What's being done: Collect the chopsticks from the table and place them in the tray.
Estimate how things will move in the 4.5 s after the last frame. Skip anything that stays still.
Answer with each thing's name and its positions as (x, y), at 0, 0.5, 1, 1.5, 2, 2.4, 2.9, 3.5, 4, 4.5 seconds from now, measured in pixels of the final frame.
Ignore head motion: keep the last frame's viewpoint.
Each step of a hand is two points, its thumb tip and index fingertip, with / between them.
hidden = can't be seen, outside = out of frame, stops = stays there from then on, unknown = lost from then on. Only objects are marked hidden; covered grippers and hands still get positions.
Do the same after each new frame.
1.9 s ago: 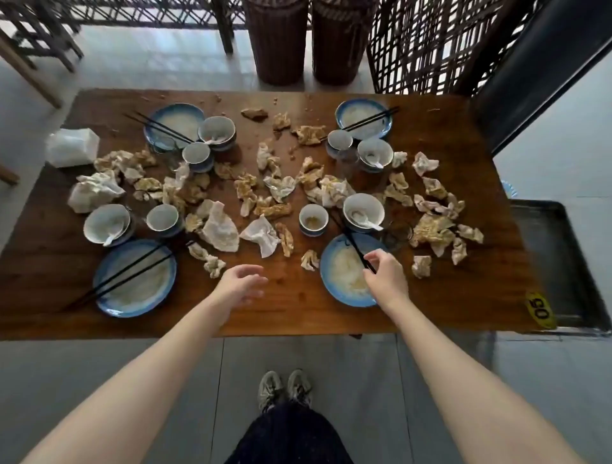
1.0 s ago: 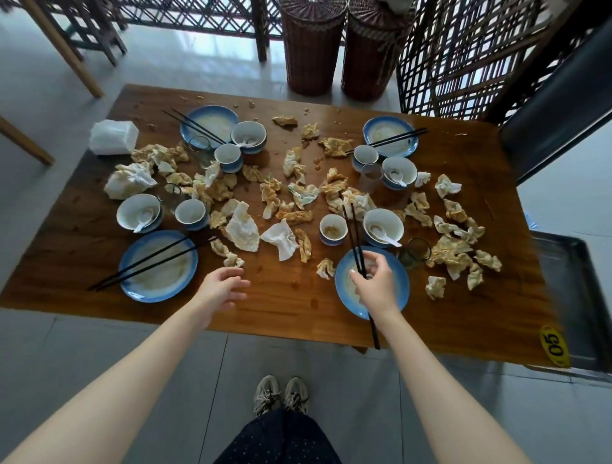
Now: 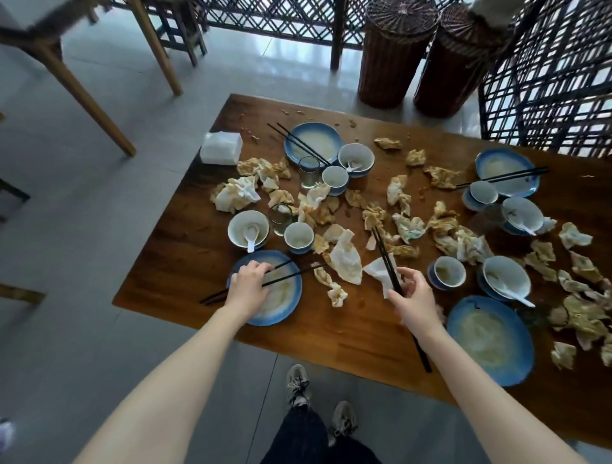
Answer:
pair of black chopsticks: (401, 295) (397, 296) (411, 243) (428, 181) (400, 173) (406, 177) (416, 191) (525, 222) (546, 185) (509, 175)
pair of black chopsticks: (260, 281) (281, 268) (294, 175) (290, 144) (302, 145) (287, 120) (284, 100) (373, 178) (453, 178) (444, 174)
pair of black chopsticks: (301, 145) (301, 145) (301, 145) (301, 145) (303, 148) (290, 124) (284, 103) (371, 180) (446, 180) (437, 177)
left hand: (269, 284)/(271, 266) (283, 270)/(293, 261) (303, 177)/(304, 172) (296, 151)/(292, 140) (310, 158)/(314, 150) (295, 122)/(295, 122) (289, 85)/(296, 99) (381, 149)/(396, 159) (464, 159)/(466, 163) (452, 164)/(453, 163)
right hand: (386, 288)/(394, 269) (384, 285)/(393, 267) (401, 234)/(408, 219) (418, 171)/(425, 161) (393, 164)/(399, 154) (399, 170)/(406, 161) (405, 188)/(416, 175) (513, 220)/(522, 207) (535, 185)/(539, 176) (499, 183)/(501, 176)

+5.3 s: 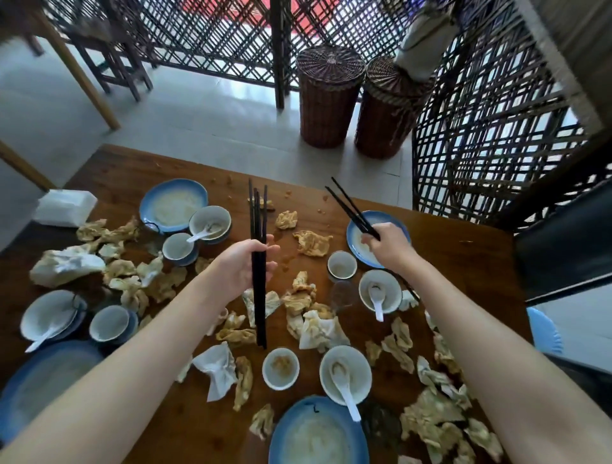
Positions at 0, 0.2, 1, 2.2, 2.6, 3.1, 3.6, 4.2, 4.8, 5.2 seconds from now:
pair of black chopsticks: (375, 236) (379, 280) outside outside outside outside outside outside outside hidden
pair of black chopsticks: (258, 264) (239, 314) outside outside outside outside outside outside outside hidden
pair of black chopsticks: (258, 264) (242, 308) outside outside outside outside outside outside outside hidden
pair of black chopsticks: (375, 236) (379, 278) outside outside outside outside outside outside outside hidden
left hand: (267, 249)/(276, 244) (255, 284)/(265, 277) outside outside outside (590, 453)/(596, 451) outside/(610, 462) outside outside outside
right hand: (365, 233)/(364, 243) (364, 270)/(359, 283) outside outside outside outside outside outside outside outside

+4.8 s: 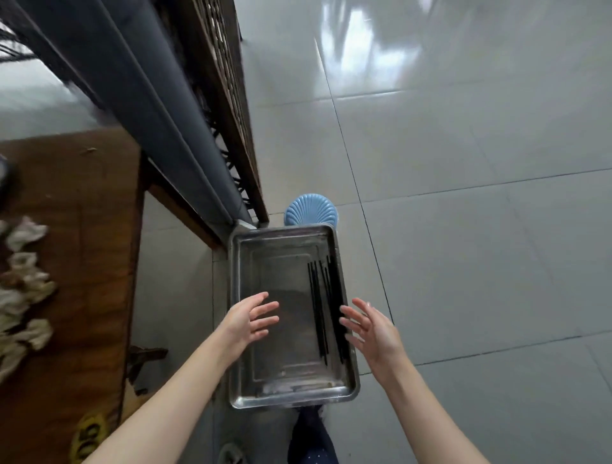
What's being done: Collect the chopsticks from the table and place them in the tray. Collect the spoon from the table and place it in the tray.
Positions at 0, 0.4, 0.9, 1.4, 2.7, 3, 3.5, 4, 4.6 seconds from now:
left hand: (262, 296)/(269, 294) (97, 363)/(118, 348) outside outside outside outside outside outside outside
right hand: (364, 305)/(351, 301) (248, 344)/(238, 340) (5, 456)/outside outside outside outside outside outside outside

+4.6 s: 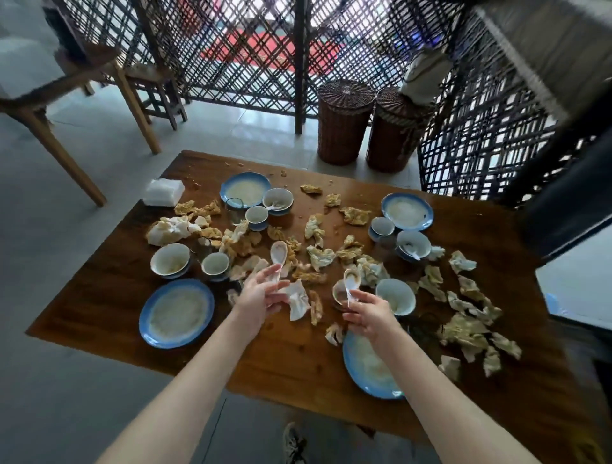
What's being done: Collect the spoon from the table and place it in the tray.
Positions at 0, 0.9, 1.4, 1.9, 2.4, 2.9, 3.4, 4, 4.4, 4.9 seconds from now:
white soup spoon: (351, 283) outside outside outside outside outside outside stops
white soup spoon: (278, 258) outside outside outside outside (608, 374) outside outside stops
left hand: (278, 282)/(281, 268) outside outside outside outside outside outside outside outside (569, 394)/(580, 385)
right hand: (349, 304)/(348, 293) outside outside outside outside outside outside outside outside outside

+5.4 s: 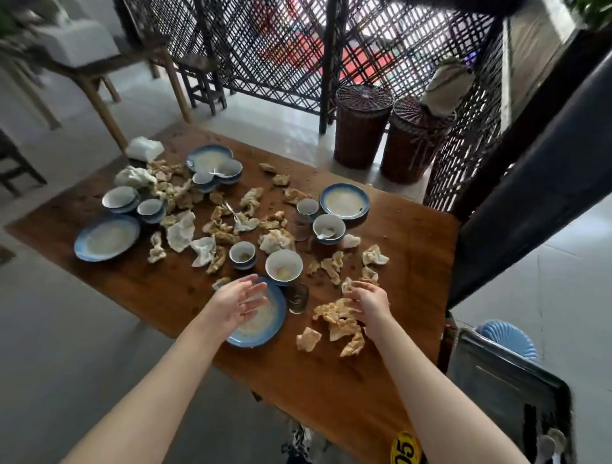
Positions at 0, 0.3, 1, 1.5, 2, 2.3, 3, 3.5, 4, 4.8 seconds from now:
white soup spoon: (325, 233) (325, 233) (322, 213) (271, 193) (285, 198) (294, 207) (366, 292) outside outside outside
white soup spoon: (223, 175) (223, 175) (223, 175) (223, 175) (222, 173) (226, 174) (292, 207) (454, 367) (536, 451) outside
left hand: (249, 283)/(260, 277) (245, 247)/(253, 243) (214, 213)/(221, 213) (200, 175)/(205, 174) (207, 171)/(210, 173) (215, 170)/(219, 173) (281, 226)/(288, 223) (439, 400)/(449, 400) outside outside
right hand: (353, 292)/(349, 284) (327, 241)/(327, 235) (311, 224)/(314, 217) (260, 202)/(261, 196) (271, 205)/(274, 201) (281, 214)/(283, 207) (345, 306)/(350, 297) outside outside outside

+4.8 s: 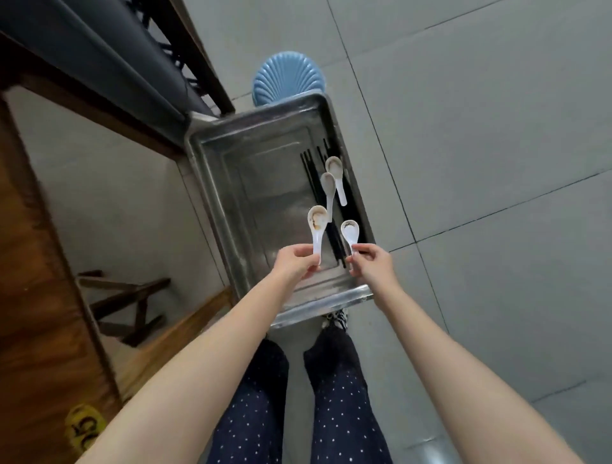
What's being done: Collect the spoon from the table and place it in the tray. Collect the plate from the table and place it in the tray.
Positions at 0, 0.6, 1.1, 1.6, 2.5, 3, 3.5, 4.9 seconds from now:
white soup spoon: (318, 229) (341, 224) (341, 233) (341, 233) (341, 233) (341, 233) hidden hidden
left hand: (318, 263)/(323, 253) (347, 250)/(342, 245) (341, 265)/(336, 254) (234, 339)/(232, 316) outside outside outside outside
right hand: (356, 256)/(352, 250) (371, 252)/(364, 247) (397, 265)/(389, 257) (357, 319)/(348, 304) outside outside outside outside

